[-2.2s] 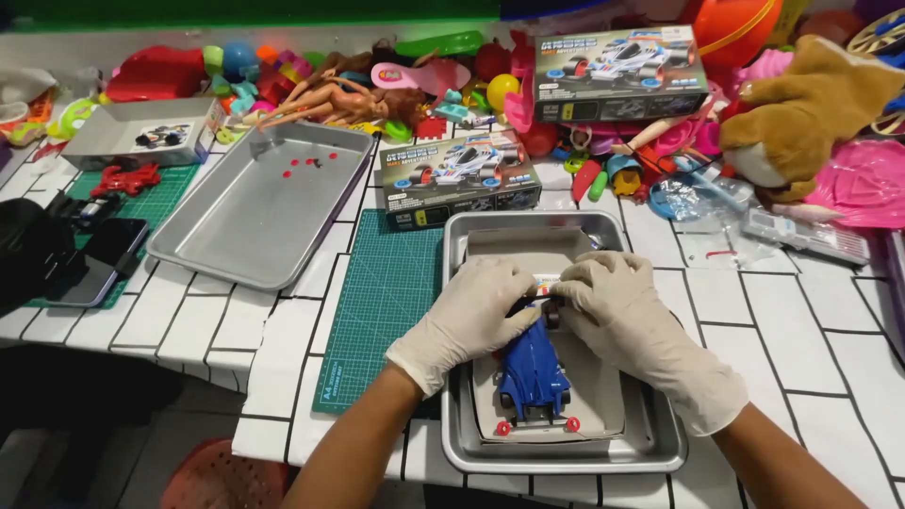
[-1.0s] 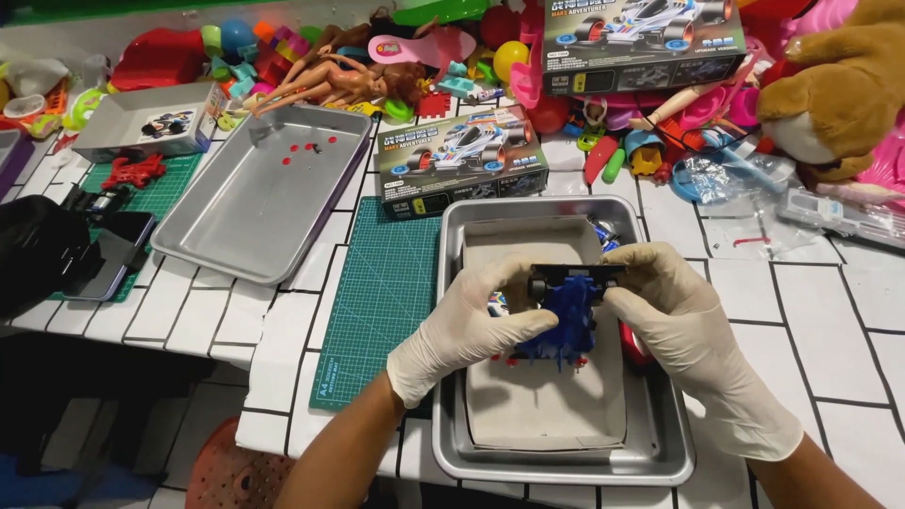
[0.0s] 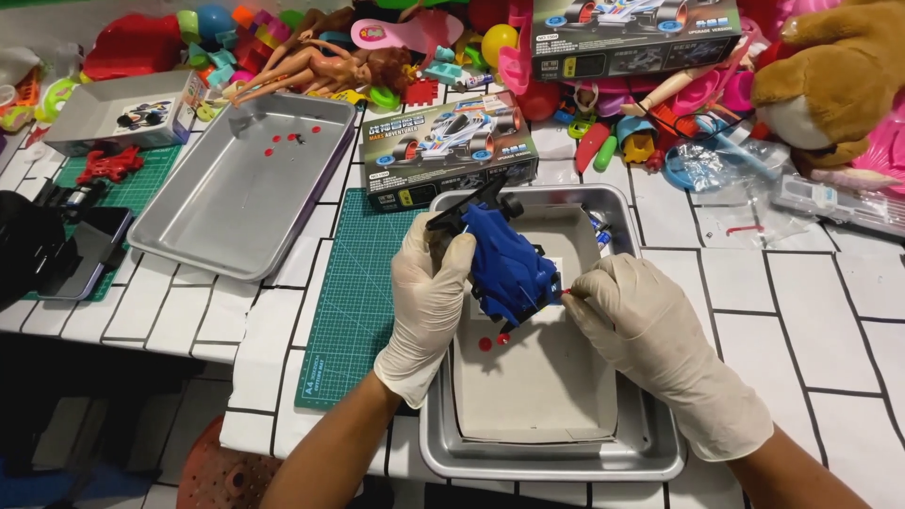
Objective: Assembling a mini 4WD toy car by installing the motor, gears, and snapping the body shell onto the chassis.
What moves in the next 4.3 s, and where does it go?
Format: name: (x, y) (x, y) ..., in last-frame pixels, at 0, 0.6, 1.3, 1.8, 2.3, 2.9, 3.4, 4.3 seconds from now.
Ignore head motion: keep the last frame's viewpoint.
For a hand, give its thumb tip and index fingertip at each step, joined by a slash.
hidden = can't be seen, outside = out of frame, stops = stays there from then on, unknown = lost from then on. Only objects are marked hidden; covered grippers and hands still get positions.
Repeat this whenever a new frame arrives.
black car chassis with motor: (496, 260) (509, 274) (502, 278) (503, 271) (498, 258) (504, 264) (508, 270) (502, 260)
small red guide roller: (503, 339) (498, 353) (499, 359) (506, 353) (512, 333) (535, 336) (530, 351) (525, 367)
small red guide roller: (567, 293) (558, 309) (555, 328) (564, 311) (561, 331) hidden hidden (569, 327)
black wheel with axle: (440, 243) (468, 246) (465, 245) (462, 246) (456, 244) (469, 254) (474, 253) (447, 239)
small black wheel with tire: (511, 206) (529, 223) (516, 225) (513, 216) (498, 202) (509, 209) (515, 217) (496, 193)
left hand: (474, 225)/(468, 239) (492, 243)/(482, 246) (492, 242)/(478, 242) (487, 243)/(475, 226) (481, 239)/(465, 222) (493, 248)/(475, 234) (499, 249)/(481, 235) (469, 232)/(451, 207)
right hand: (576, 296)/(578, 290) (563, 326)/(574, 315) (570, 324)/(567, 324) (561, 323)/(568, 295) (540, 328)/(562, 323) (536, 335)/(555, 335) (535, 354)/(538, 351) (573, 311)/(591, 294)

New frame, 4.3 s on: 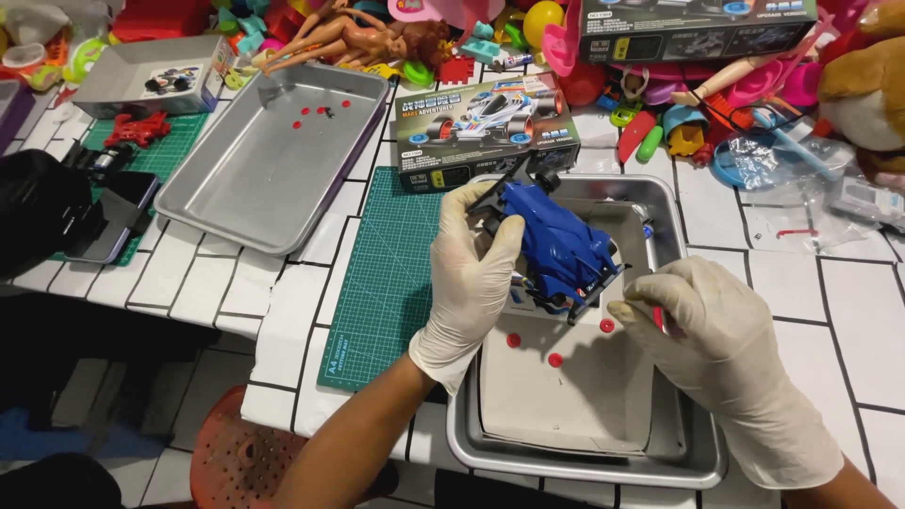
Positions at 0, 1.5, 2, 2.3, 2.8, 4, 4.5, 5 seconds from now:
blue car body shell: (560, 243) (584, 246) (564, 233) (574, 256) (579, 264) (556, 238) (569, 256) (610, 239)
black car chassis with motor: (547, 250) (569, 255) (550, 245) (560, 260) (565, 264) (542, 249) (553, 259) (553, 254)
black wheel with axle: (491, 225) hidden hidden hidden (520, 247) hidden hidden hidden
small black wheel with tire: (547, 180) (557, 185) (539, 171) (562, 192) (578, 204) (542, 180) (571, 197) hidden
left hand: (515, 219)/(497, 191) (530, 233)/(528, 195) (515, 225)/(501, 184) (529, 241)/(523, 195) (542, 246)/(535, 203) (511, 223)/(500, 188) (532, 234)/(524, 197) (538, 222)/(521, 196)
right hand: (617, 308)/(638, 292) (641, 278)/(645, 264) (631, 296)/(628, 301) (621, 296)/(640, 271) (622, 298)/(624, 293) (618, 300)/(622, 302) (614, 295)/(621, 251) (674, 279)/(671, 249)

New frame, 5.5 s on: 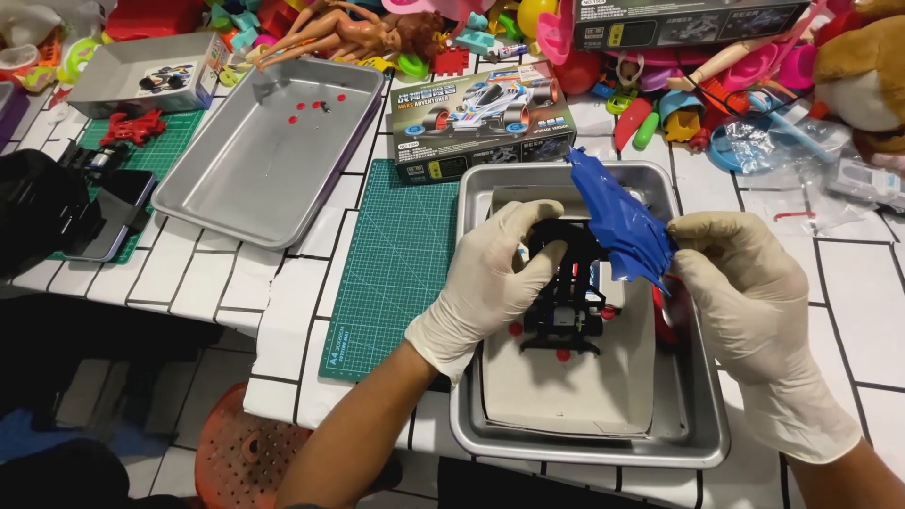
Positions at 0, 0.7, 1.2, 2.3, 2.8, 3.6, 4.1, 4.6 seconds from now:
blue car body shell: (622, 222) (607, 239) (600, 251) (598, 264) (599, 270) (591, 291) (589, 297) (591, 303)
black car chassis with motor: (564, 287) (563, 345) stops
left hand: (556, 242)/(558, 211) (545, 234)/(535, 179) (529, 224)/(542, 208) (537, 231)/(549, 215) (536, 235)/(550, 219) (545, 247)/(560, 223) (563, 260)/(562, 227) (541, 255)/(565, 236)
right hand: (681, 253)/(681, 233) (672, 261)/(659, 242) (682, 254)/(626, 251) (659, 280)/(616, 260) (658, 296)/(605, 260) (595, 343)/(588, 254) (580, 351)/(588, 253) (588, 348)/(575, 261)

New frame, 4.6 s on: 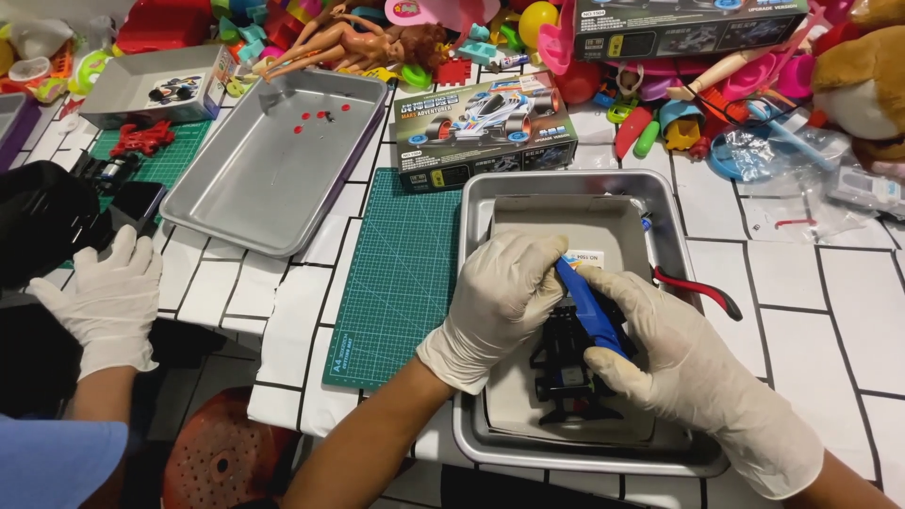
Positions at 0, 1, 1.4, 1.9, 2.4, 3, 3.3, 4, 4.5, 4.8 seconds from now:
blue car body shell: (591, 310) (573, 301) (561, 316) (558, 307) (618, 273) (605, 258) (609, 263) (586, 317) stops
black car chassis with motor: (568, 359) (568, 359) (568, 359) (568, 359) (568, 359) (567, 350) (564, 339) (541, 312) (587, 326) (583, 318)
black wheel with axle: hidden hidden hidden hidden hidden hidden hidden (507, 276) (550, 295) hidden
small black wheel with tire: hidden hidden hidden hidden hidden hidden hidden (581, 268) (637, 288) (640, 299)
left hand: (542, 262)/(565, 244) (548, 265)/(561, 238) (544, 263)/(553, 245) (538, 261)/(552, 244) (540, 249)/(544, 243) (567, 327)/(534, 279) (561, 313)/(531, 272) (542, 287)/(550, 245) (584, 314)/(586, 266) (578, 309)/(582, 289)
right hand: (588, 355)/(575, 268) (607, 327)/(589, 271) (617, 317)/(580, 281) (603, 333)/(585, 266) (617, 309)/(632, 235) (637, 294)/(631, 227) (663, 271)/(640, 220) (620, 283)/(622, 246) (621, 305)/(621, 280) (611, 313)/(612, 282)

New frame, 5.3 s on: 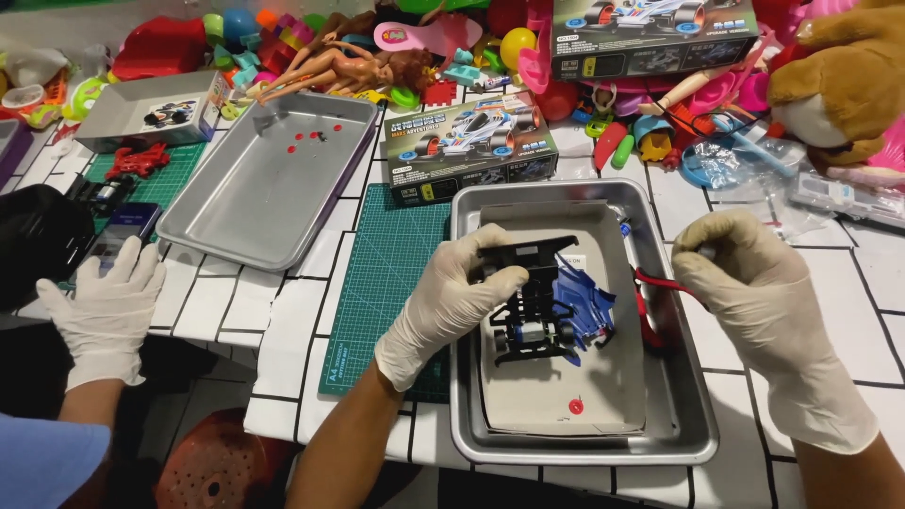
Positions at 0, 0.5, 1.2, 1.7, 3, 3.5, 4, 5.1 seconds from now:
black car chassis with motor: (530, 300) (579, 311) (575, 319) (577, 333) (566, 342) stops
black wheel with axle: hidden hidden (522, 275) hidden (523, 294) (511, 279) stops
small black wheel with tire: (703, 253) hidden hidden hidden hidden (559, 266) (554, 258) (552, 253)
left hand: (524, 274)/(525, 264) (546, 292)/(556, 266) (511, 266)/(534, 266) (556, 291)/(558, 286) (567, 293)/(562, 290) (550, 272)/(549, 269) (547, 264)/(544, 265) (549, 262)/(542, 261)
right hand: (678, 262)/(690, 246) (606, 295)/(602, 286) (597, 307)/(618, 298) (608, 306)/(586, 255) (585, 290)/(588, 277) (577, 260)/(573, 260) (569, 248)/(565, 249) (567, 245)/(557, 238)

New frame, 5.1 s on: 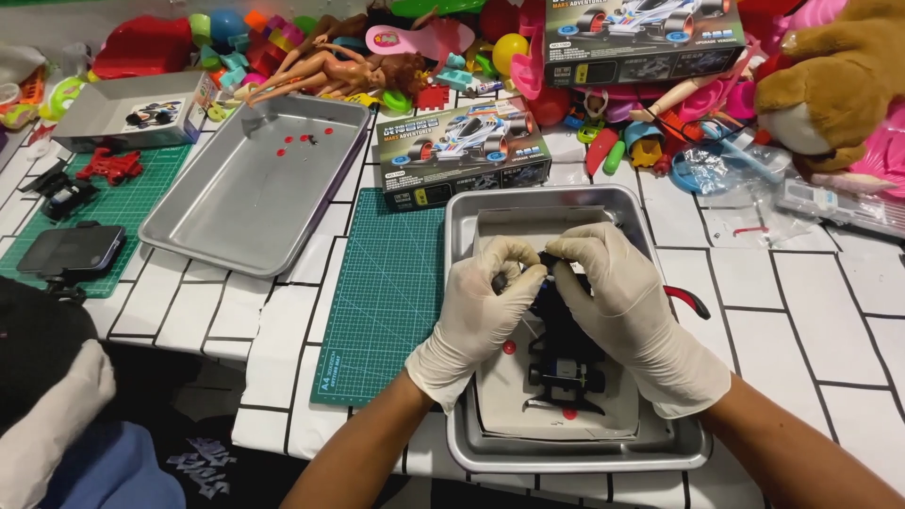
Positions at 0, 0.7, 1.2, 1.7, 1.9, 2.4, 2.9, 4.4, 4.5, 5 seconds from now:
black wheel with axle: (501, 281) (495, 275) hidden hidden hidden hidden hidden (497, 250) (503, 249) (531, 254)
small black wheel with tire: (547, 260) (576, 237) (566, 240) (555, 243) (555, 243) (556, 243) (557, 244) hidden hidden hidden
left hand: (543, 269)/(536, 268) (524, 259)/(527, 251) (511, 253)/(520, 226) (540, 269)/(554, 254) (526, 257)/(543, 252) (530, 247)/(538, 233) (529, 252)/(531, 229) (515, 250)/(516, 230) (522, 255)/(506, 237) (533, 260)/(517, 258)
right hand: (561, 252)/(551, 245) (592, 233)/(568, 222) (547, 271)/(539, 253) (537, 283)/(535, 287) (539, 279)/(538, 285) (559, 246)/(559, 240) (567, 237)/(560, 227) (550, 267)/(534, 264) (552, 264)/(543, 257) (546, 254)/(532, 242)

